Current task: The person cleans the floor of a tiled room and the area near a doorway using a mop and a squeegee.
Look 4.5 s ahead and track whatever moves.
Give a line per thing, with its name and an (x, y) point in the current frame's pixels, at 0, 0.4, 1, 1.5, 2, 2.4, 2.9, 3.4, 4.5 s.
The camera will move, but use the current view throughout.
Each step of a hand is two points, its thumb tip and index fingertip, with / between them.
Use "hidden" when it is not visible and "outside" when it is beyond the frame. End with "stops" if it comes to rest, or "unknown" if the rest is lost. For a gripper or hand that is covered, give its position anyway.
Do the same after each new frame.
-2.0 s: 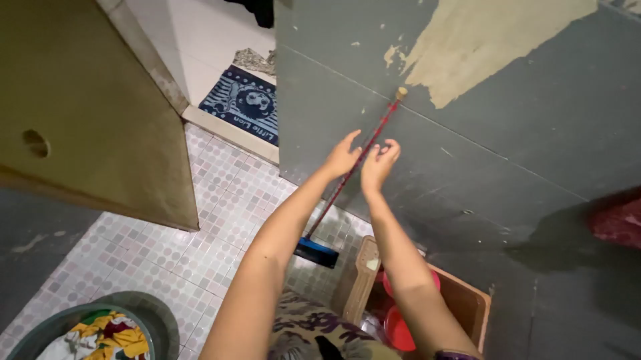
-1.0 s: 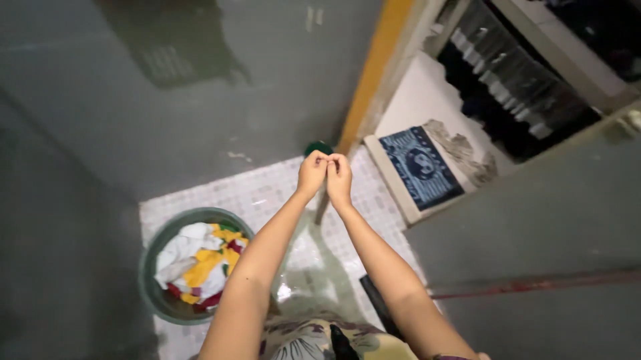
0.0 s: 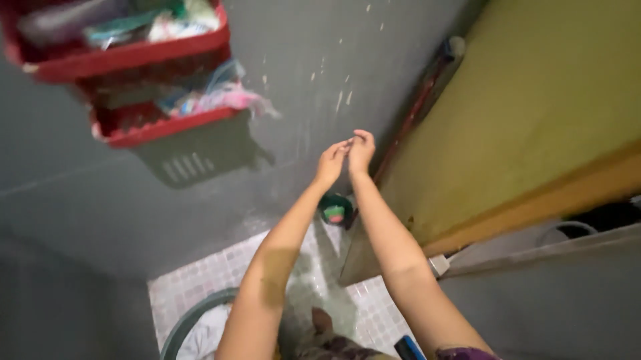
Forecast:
string mop with red handle: (403, 128) (403, 128) (421, 117) (412, 127) (387, 161) (382, 173) (397, 174) (403, 160) (314, 202)
left hand: (343, 145)/(347, 139) (382, 121)/(385, 120) (375, 103)/(378, 102) (381, 117)/(384, 114) (365, 202)/(355, 178) (341, 238)/(331, 217) (355, 244)/(346, 217) (346, 235)/(350, 251) (325, 201)/(313, 207)
right hand: (358, 137)/(356, 130) (395, 133)/(394, 129) (421, 87)/(439, 88) (414, 99)/(419, 97) (404, 108)/(404, 114) (402, 115)/(402, 120) (419, 105)/(418, 114) (428, 92)/(428, 103) (348, 182)/(350, 168)

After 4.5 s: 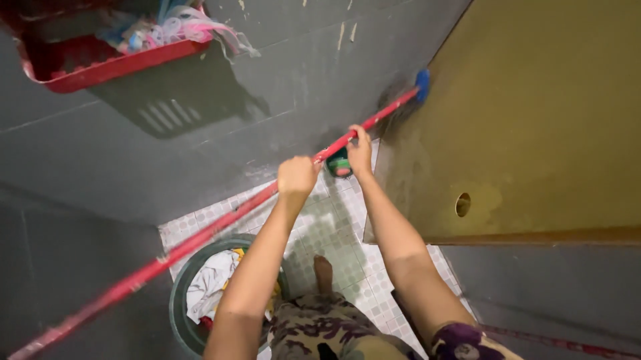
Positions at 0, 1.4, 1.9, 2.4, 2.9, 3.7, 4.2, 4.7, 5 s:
string mop with red handle: (312, 163) (380, 180) (368, 196) (328, 202) (221, 247) (252, 216) (181, 264) (153, 288) (190, 254)
left hand: (322, 164)/(309, 170) (451, 140)/(436, 144) (410, 199)/(387, 191) (340, 202)/(330, 201) (265, 228)/(259, 233) (229, 215)/(226, 227) (165, 269)/(158, 278) (168, 269)/(164, 274) (198, 230)/(200, 236)
right hand: (349, 142)/(352, 127) (360, 174)/(363, 170) (359, 180)/(350, 170) (328, 185)/(325, 187) (236, 227)/(226, 226) (251, 209)/(255, 209) (171, 253)/(163, 255) (180, 236)/(166, 248) (204, 224)/(187, 229)

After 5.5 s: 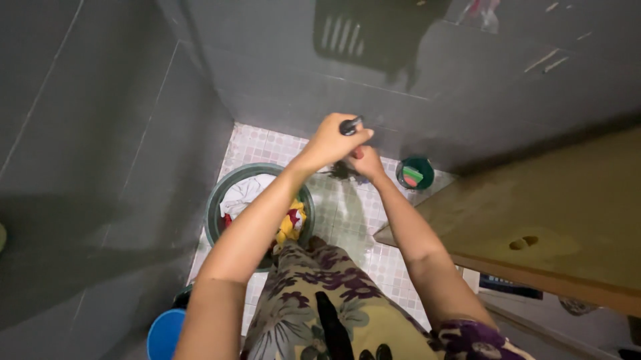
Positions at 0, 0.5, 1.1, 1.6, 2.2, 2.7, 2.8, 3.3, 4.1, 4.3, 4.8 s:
string mop with red handle: (356, 153) (314, 144) (351, 142) (343, 133) (255, 135) (338, 133) (355, 141) (294, 137) (300, 141) (346, 151) (304, 143)
left hand: (369, 133)/(359, 144) (338, 140)/(333, 131) (408, 137)/(393, 136) (342, 118)/(333, 124) (287, 122)/(278, 127) (347, 113)/(339, 123) (358, 122)/(350, 129) (282, 132)/(281, 135) (305, 123)/(297, 133) (347, 133)/(342, 140) (295, 135)/(282, 142)
right hand: (346, 157)/(349, 155) (326, 137)/(320, 128) (341, 141)/(345, 130) (335, 128)/(337, 130) (277, 117)/(264, 121) (332, 141)/(335, 139) (351, 148)/(351, 145) (282, 141)/(278, 136) (292, 146)/(290, 139) (343, 158)/(345, 158) (292, 142)/(291, 141)

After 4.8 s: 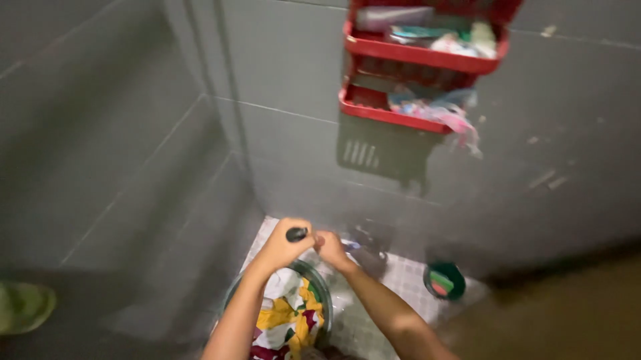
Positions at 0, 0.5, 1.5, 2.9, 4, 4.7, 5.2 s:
string mop with red handle: (322, 243) (278, 240) (336, 249) (360, 253) (339, 250) (335, 251) (284, 236)
left hand: (315, 239)/(304, 243) (294, 240)/(284, 245) (330, 245)/(323, 248) (356, 239)/(348, 242) (341, 236)/(333, 242) (339, 245)/(329, 245) (318, 231)/(312, 232)
right hand: (313, 240)/(312, 239) (268, 247)/(263, 246) (327, 242)/(328, 245) (353, 249)/(353, 249) (330, 250)/(333, 252) (319, 245)/(317, 242) (306, 229)/(294, 229)

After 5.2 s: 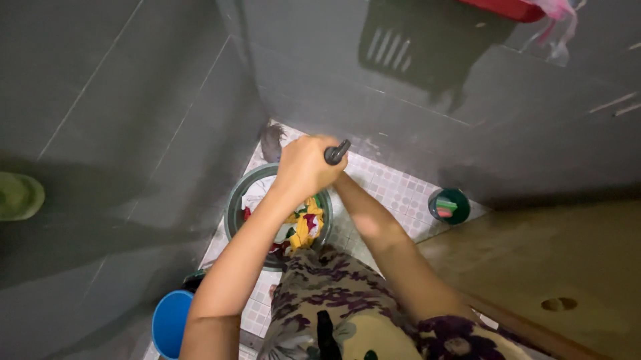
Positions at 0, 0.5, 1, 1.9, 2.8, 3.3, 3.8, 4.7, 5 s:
string mop with red handle: (301, 155) (395, 189) (402, 222) (422, 246) (479, 317) (497, 344) (515, 337) outside outside
left hand: (343, 156)/(336, 156) (407, 186)/(399, 189) (422, 225)/(409, 218) (439, 268)/(432, 261) (519, 357)/(509, 347) outside outside/(538, 356) outside outside
right hand: (323, 147)/(310, 146) (382, 187)/(385, 186) (375, 207)/(377, 205) (399, 234)/(401, 230) (445, 298)/(448, 286) (476, 322)/(473, 322) (471, 299)/(469, 296) (472, 331)/(473, 322) (478, 328)/(479, 315)

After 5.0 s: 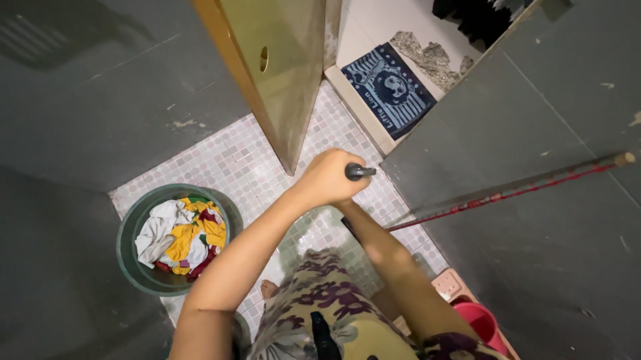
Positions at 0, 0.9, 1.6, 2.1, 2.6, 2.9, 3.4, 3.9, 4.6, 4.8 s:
string mop with red handle: (343, 180) (323, 182) (373, 193) (323, 194) (361, 214) (352, 196) (336, 192) (353, 197) (302, 179) (295, 160)
left hand: (363, 179)/(354, 181) (356, 186)/(347, 188) (373, 198)/(362, 194) (333, 212)/(328, 207) (346, 234)/(339, 229) (349, 205)/(340, 201) (366, 207)/(357, 206) (353, 245)/(352, 243) (298, 229)/(300, 227) (291, 202)/(288, 198)
right hand: (319, 178)/(316, 168) (310, 179)/(306, 170) (359, 187)/(359, 184) (310, 189)/(307, 187) (355, 211)/(361, 214) (336, 191)/(340, 189) (325, 190)/(321, 183) (342, 197)/(345, 188) (298, 167)/(298, 178) (289, 174)/(293, 154)

